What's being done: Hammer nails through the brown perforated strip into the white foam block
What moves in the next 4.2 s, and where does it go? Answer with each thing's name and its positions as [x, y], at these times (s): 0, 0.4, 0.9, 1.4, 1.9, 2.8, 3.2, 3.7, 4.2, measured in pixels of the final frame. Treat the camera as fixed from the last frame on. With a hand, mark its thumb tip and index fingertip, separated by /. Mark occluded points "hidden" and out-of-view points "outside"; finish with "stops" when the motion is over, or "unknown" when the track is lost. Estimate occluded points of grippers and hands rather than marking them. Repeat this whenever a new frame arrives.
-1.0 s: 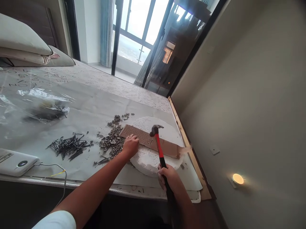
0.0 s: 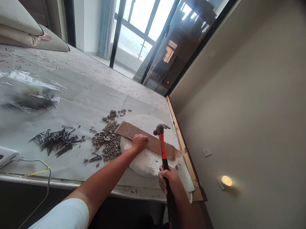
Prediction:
red and black claw hammer: [164, 159] [157, 161] [159, 161] [158, 161] [162, 160] [161, 169] [163, 171] [165, 170] [167, 168]
left hand: [149, 141]/[148, 143] [149, 141]/[147, 143] [148, 141]/[147, 144] [148, 142]/[147, 144] [144, 141]/[147, 138] [99, 140]/[99, 140] [94, 158]/[97, 159] [96, 156]/[98, 158] [106, 141]/[108, 139]
right hand: [159, 173]/[160, 172] [156, 174]/[158, 174] [155, 175]/[157, 175] [154, 176]/[156, 176] [155, 175]/[157, 174] [158, 179]/[158, 175] [161, 179]/[160, 175] [164, 176]/[162, 172] [162, 169]/[163, 170]

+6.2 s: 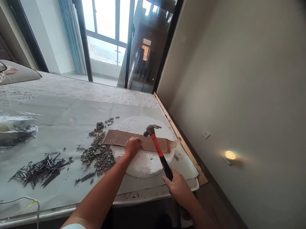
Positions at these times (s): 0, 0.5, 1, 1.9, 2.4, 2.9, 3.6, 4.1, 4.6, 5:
red and black claw hammer: [163, 158] [163, 157] [164, 152] [164, 155] [155, 164] [155, 163] [155, 161] [155, 154] [158, 155] [158, 156]
left hand: [142, 141]/[142, 143] [141, 142]/[141, 144] [141, 142]/[141, 145] [141, 143]/[141, 145] [137, 142]/[137, 139] [113, 135]/[115, 135] [95, 155]/[95, 153] [116, 147]/[123, 133] [118, 144]/[125, 137] [116, 143]/[122, 133]
right hand: [164, 177]/[162, 172] [167, 175]/[164, 172] [167, 173]/[167, 173] [166, 177]/[165, 177] [164, 182]/[162, 183] [157, 185]/[157, 184] [151, 175]/[152, 173] [150, 168]/[151, 165] [153, 166]/[154, 163] [152, 167]/[154, 165]

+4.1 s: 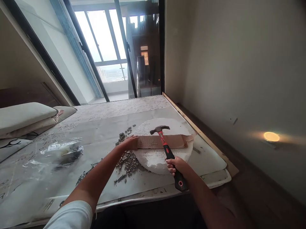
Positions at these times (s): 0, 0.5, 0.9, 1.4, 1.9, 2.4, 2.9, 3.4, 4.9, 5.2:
red and black claw hammer: [168, 150] [171, 150] [171, 151] [168, 152] [170, 152] [176, 152] [179, 154] [183, 154] [180, 148] [180, 148]
dark metal nail: hidden hidden hidden hidden hidden [140, 151] [157, 140] [158, 141] [158, 143] [158, 143]
left hand: [137, 150]/[140, 137] [138, 147]/[142, 140] [136, 147]/[139, 138] [120, 178]/[121, 179] [124, 178]/[124, 180] [141, 150]/[140, 152] [159, 139]/[158, 141] [159, 140]/[158, 143] [159, 142]/[160, 145] [159, 142]/[160, 144]
right hand: [165, 162]/[167, 160] [168, 161]/[169, 158] [168, 162]/[170, 160] [164, 164]/[166, 161] [166, 164]/[168, 161] [172, 165]/[175, 162] [182, 171]/[183, 170] [184, 170]/[186, 169] [188, 164]/[187, 165] [187, 165]/[186, 165]

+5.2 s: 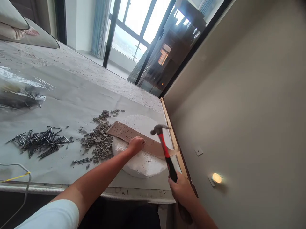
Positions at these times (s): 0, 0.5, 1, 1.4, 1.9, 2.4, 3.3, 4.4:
red and black claw hammer: [169, 160] [162, 164] [167, 159] [163, 163] [164, 163] [152, 173] [165, 176] [172, 170]
left hand: [145, 142]/[145, 144] [145, 142]/[144, 145] [145, 142]/[144, 145] [143, 143]/[145, 142] [142, 135]/[143, 135] [87, 157]/[86, 158] [104, 142]/[103, 143] [152, 138]/[146, 142]
right hand: [169, 179]/[168, 179] [168, 183]/[166, 184] [167, 181]/[166, 180] [167, 182]/[165, 182] [161, 185]/[161, 184] [145, 194]/[145, 190] [159, 196]/[158, 192] [168, 189]/[166, 187]

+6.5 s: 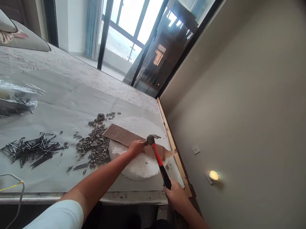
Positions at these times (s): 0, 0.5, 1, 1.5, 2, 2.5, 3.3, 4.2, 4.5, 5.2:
red and black claw hammer: [161, 166] [170, 162] [164, 162] [166, 162] [159, 166] [165, 161] [164, 164] [166, 164] [158, 168] [149, 173]
left hand: [146, 145]/[144, 149] [146, 145]/[144, 148] [135, 149]/[136, 151] [143, 153]/[146, 147] [143, 155]/[146, 148] [144, 153]/[148, 148] [145, 156]/[147, 148] [139, 150]/[140, 154] [135, 144]/[137, 147] [80, 169]/[82, 170]
right hand: [167, 188]/[166, 188] [169, 183]/[166, 182] [168, 182]/[166, 182] [168, 182]/[166, 183] [167, 186]/[165, 186] [167, 182]/[165, 183] [168, 185]/[166, 185] [167, 184]/[165, 185] [162, 189]/[160, 189] [142, 194]/[144, 188]

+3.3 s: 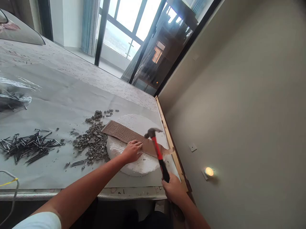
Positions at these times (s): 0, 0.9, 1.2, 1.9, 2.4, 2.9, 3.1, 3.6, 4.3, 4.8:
red and black claw hammer: [161, 162] [163, 161] [156, 165] [146, 170] [157, 167] [166, 165] [167, 165] [164, 164] [168, 164] [165, 160]
left hand: [142, 154]/[144, 146] [137, 148]/[138, 151] [133, 141]/[134, 145] [77, 168]/[78, 168] [81, 158]/[84, 156] [146, 141]/[142, 143] [149, 141]/[143, 144] [147, 141]/[142, 145] [146, 143]/[143, 147] [144, 143]/[143, 147]
right hand: [165, 182]/[163, 182] [164, 181]/[162, 182] [159, 185]/[157, 185] [139, 190]/[141, 185] [151, 187]/[151, 183] [161, 181]/[159, 178] [162, 181]/[161, 178] [160, 180]/[158, 178] [167, 181]/[165, 181] [169, 180]/[167, 180]

